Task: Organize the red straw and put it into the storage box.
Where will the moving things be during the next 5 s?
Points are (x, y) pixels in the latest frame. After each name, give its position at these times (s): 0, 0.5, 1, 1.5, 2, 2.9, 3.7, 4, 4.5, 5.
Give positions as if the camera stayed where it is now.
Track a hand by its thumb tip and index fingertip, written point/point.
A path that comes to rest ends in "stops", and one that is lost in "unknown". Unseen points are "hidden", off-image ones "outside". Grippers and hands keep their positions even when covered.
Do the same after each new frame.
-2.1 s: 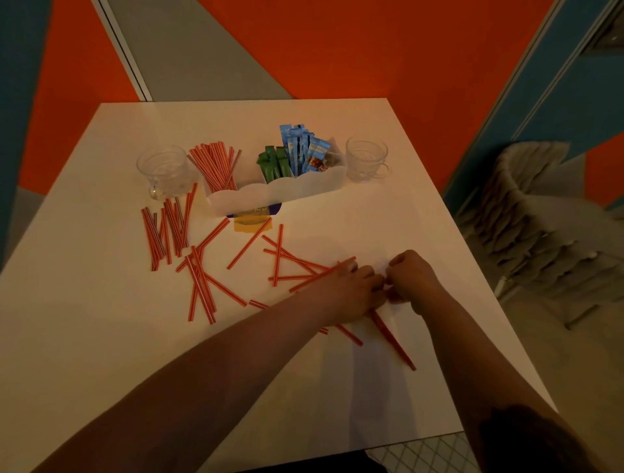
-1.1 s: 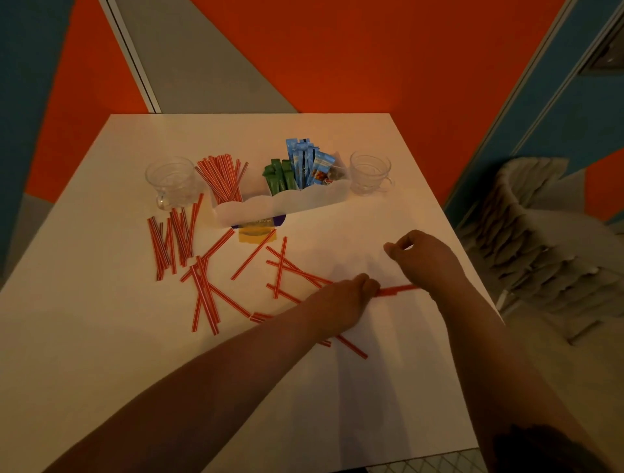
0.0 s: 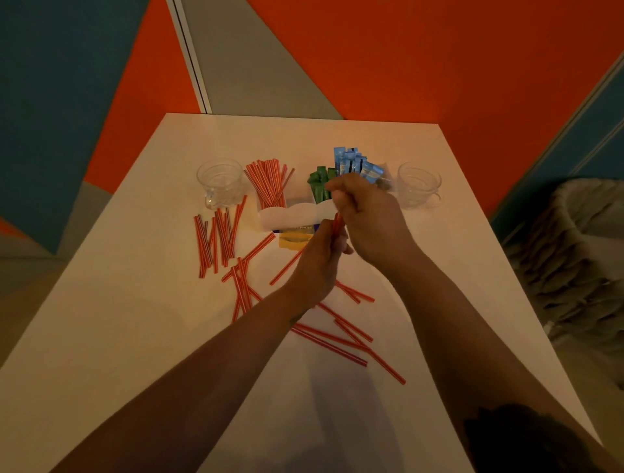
bunch of red straws: (338, 224) (321, 217) (276, 167) (264, 170) hidden hidden hidden hidden hidden hidden
bunch of red straws: (218, 239) (218, 239) (218, 239) (218, 239) (218, 239) (218, 239) (231, 219) (234, 220) (235, 227) (249, 202)
left hand: (342, 233)/(345, 232) (315, 233)/(331, 233) (282, 159)/(288, 168) (271, 185)/(254, 170) (253, 184)/(240, 170) (200, 174)/(192, 175) (223, 236)/(214, 229) (226, 241)/(221, 237) (228, 247)/(223, 244) (251, 216)/(261, 215)
right hand: (339, 185)/(328, 180) (316, 219)/(301, 203) (283, 153)/(269, 154) (266, 179)/(257, 159) (297, 177)/(300, 186) (276, 175)/(283, 183) (268, 224)/(268, 225) (258, 247)/(257, 245) (263, 237)/(263, 235) (246, 172)/(255, 133)

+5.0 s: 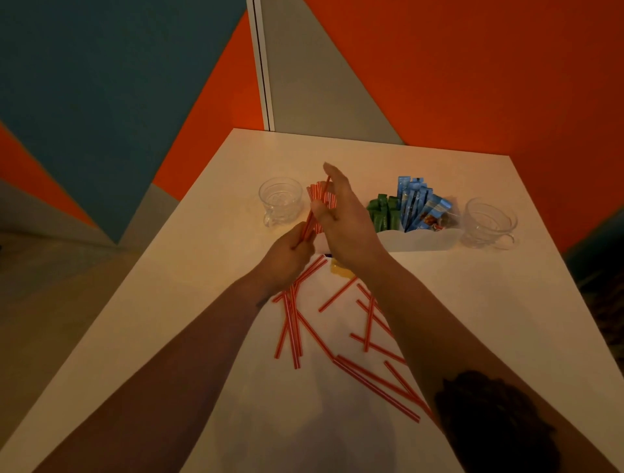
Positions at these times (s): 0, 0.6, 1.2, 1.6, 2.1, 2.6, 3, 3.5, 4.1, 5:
bunch of red straws: (310, 226) (326, 243) (341, 176) (333, 193) (334, 192) hidden hidden hidden hidden hidden
bunch of red straws: (302, 278) (302, 278) (302, 278) (302, 278) (302, 278) (302, 278) (309, 270) (313, 269) (288, 253) (320, 255)
bunch of red straws: (293, 325) (293, 325) (293, 325) (293, 325) (293, 325) (293, 325) (293, 326) (304, 324) (308, 309) hidden
left hand: (309, 240)/(320, 241) (329, 261)/(332, 251) (344, 187)/(350, 191) (340, 221)/(331, 213) (322, 194)/(318, 174) (298, 227)/(293, 217) (320, 272)/(297, 260) (301, 272)/(289, 259) (281, 269)/(283, 260) (321, 255)/(318, 264)
right hand: (314, 199)/(327, 160) (314, 242)/(306, 224) (332, 166)/(324, 165) (332, 194)/(325, 192) (335, 189)/(331, 160) (337, 215)/(332, 203) (280, 323)/(305, 305) (316, 329)/(320, 317) (313, 317)/(320, 304) (356, 296)/(378, 288)

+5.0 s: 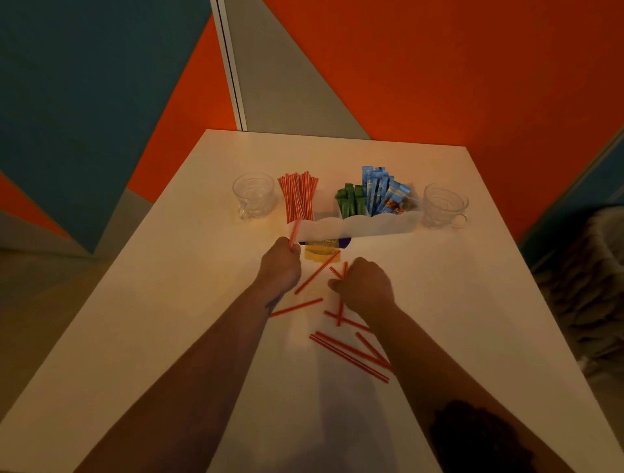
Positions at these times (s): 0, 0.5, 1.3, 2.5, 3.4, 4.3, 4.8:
bunch of red straws: (293, 241) (310, 258) (307, 239) (317, 238) (355, 325) (356, 321) (345, 279)
red straw: (317, 272) (328, 267) (313, 234) hidden hidden hidden hidden
bunch of red straws: (340, 283) (347, 288) (346, 259) hidden hidden hidden hidden
bunch of red straws: (356, 348) (356, 348) (356, 348) (356, 348) (369, 360) (365, 349) (349, 282)
left hand: (294, 241)/(292, 250) (314, 275)/(304, 272) (308, 248)/(312, 254) (329, 249)/(334, 256) (345, 347)/(347, 333) (351, 337)/(349, 324) (341, 291)/(344, 302)
right hand: (327, 275)/(348, 269) (353, 290)/(363, 286) (343, 264)/(342, 269) (345, 289)/(353, 282) (388, 362)/(384, 357) (384, 335)/(376, 325) (361, 266)/(384, 219)

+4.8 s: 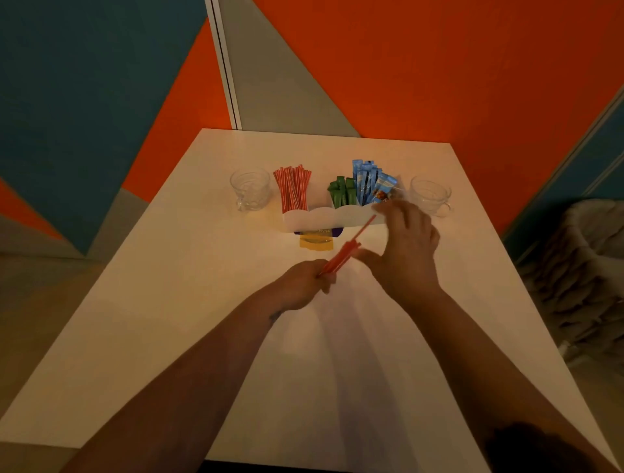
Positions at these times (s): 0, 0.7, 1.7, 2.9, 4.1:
bunch of red straws: (337, 260) (329, 256) (251, 236) hidden (287, 183)
red straw: (266, 299) (266, 299) (292, 248) hidden hidden
left hand: (334, 272)/(337, 283) (340, 257)/(346, 255) (261, 237)/(267, 251) (309, 265)/(310, 255) (284, 187)/(279, 188)
right hand: (352, 246)/(372, 204) (328, 226)/(322, 219) (307, 264)/(308, 265) (288, 240)/(281, 237) (284, 179)/(284, 145)

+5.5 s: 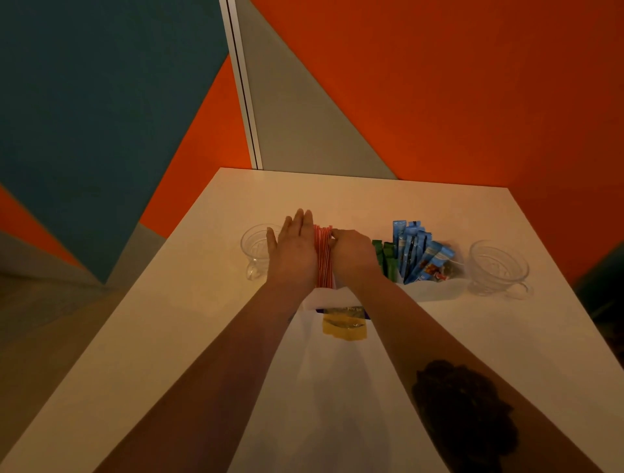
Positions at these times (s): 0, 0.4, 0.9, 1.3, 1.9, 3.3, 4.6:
translucent storage box: (392, 287) (392, 287) (392, 287) (383, 292) (378, 300) (359, 311) (359, 311)
clear glass cup: (256, 247) (256, 247) (256, 247) (256, 247) (256, 247) (264, 248) (251, 281)
clear glass cup: (496, 266) (496, 266) (496, 266) (496, 266) (496, 266) (495, 269) (486, 303)
left hand: (308, 247)/(304, 205) (311, 242)/(309, 207) (281, 260)/(280, 241) (305, 277)/(302, 273) (293, 275)/(303, 281) (249, 264)/(254, 271) (232, 300)/(230, 306)
right hand: (337, 242)/(332, 237) (326, 241)/(321, 250) (413, 251)/(410, 239) (457, 295)/(477, 282) (460, 310)/(463, 295) (527, 284)/(532, 282) (498, 320)/(527, 323)

